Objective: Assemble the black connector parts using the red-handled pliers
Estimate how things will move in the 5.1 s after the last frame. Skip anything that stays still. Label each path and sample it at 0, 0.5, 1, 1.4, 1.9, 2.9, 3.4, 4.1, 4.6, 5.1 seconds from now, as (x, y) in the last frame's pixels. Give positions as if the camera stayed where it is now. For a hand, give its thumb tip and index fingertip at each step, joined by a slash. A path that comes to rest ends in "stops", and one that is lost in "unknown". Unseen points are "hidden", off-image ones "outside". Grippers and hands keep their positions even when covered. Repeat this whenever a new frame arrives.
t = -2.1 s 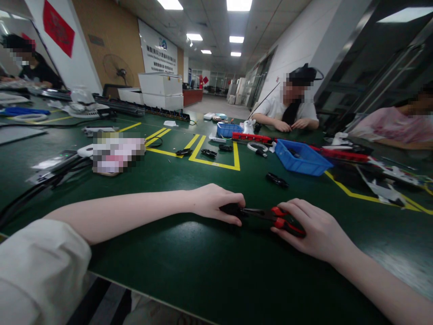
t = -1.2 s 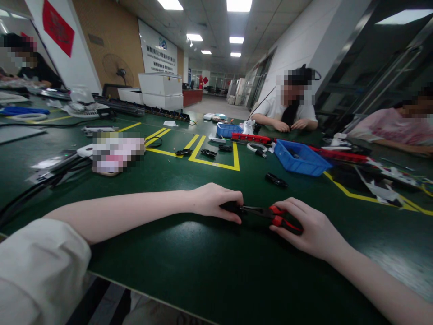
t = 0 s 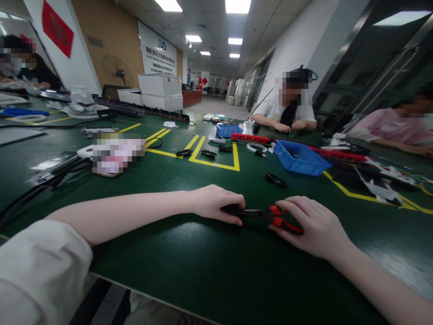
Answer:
right hand: (274, 221)/(277, 206) (272, 222)/(277, 205) (279, 216)/(277, 204) (281, 216)/(276, 202) (283, 212)/(276, 195) (280, 218)/(273, 200) (279, 216)/(274, 201) (280, 218)/(277, 205) stops

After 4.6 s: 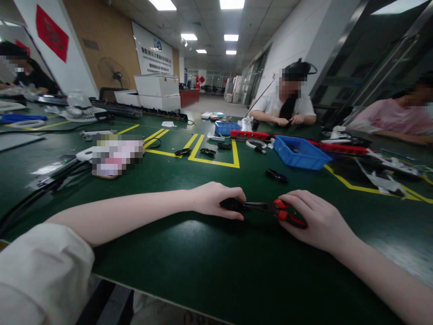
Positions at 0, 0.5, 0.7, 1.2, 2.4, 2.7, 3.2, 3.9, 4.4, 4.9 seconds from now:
right hand: (281, 213)/(279, 201) (282, 212)/(279, 199) (283, 213)/(277, 200) (281, 212)/(277, 201) (280, 214)/(277, 203) (278, 217)/(275, 205) (274, 221)/(270, 210) (275, 221)/(271, 210) (275, 220)/(272, 209) (275, 220)/(272, 207)

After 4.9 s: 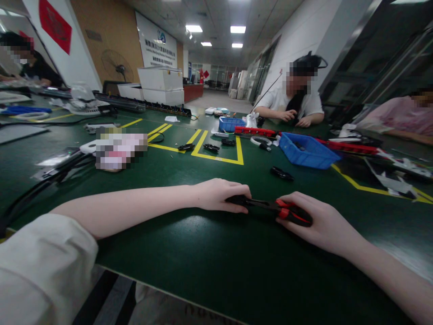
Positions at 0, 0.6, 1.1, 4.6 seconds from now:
red-handled pliers: (280, 208) (280, 209) (280, 209) (279, 195)
left hand: (245, 213)/(248, 203) (245, 214)/(249, 201) (245, 213)/(252, 200) (241, 194)/(242, 197)
right hand: (280, 219)/(277, 205) (278, 221)/(277, 208) (278, 220)/(275, 207) (284, 207)/(283, 186)

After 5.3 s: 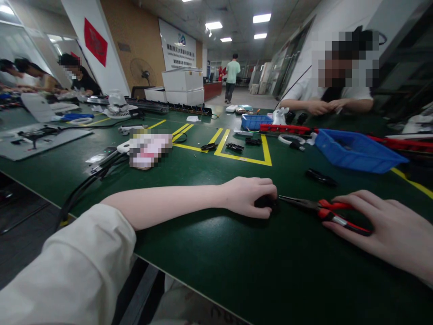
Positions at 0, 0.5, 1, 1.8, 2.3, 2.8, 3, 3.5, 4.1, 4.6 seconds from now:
red-handled pliers: (322, 209) (327, 208) (321, 211) (325, 212) (325, 217) (325, 218) (327, 218) (330, 219) (326, 217) (326, 216)
left hand: (271, 211)/(273, 203) (274, 209)/(276, 200) (271, 210)/(277, 200) (273, 209)/(280, 203) (276, 226)/(277, 209) (276, 221)/(278, 209) (276, 222)/(280, 210) (273, 221)/(284, 210) (275, 220)/(282, 207) (277, 219)/(281, 207)
right hand: (326, 224)/(333, 206) (334, 220)/(337, 200) (330, 219)/(333, 201) (335, 219)/(342, 205) (334, 223)/(333, 204) (333, 222)/(337, 207) (334, 223)/(338, 207) (338, 226)/(338, 209) (332, 230)/(329, 212) (333, 224)/(331, 209)

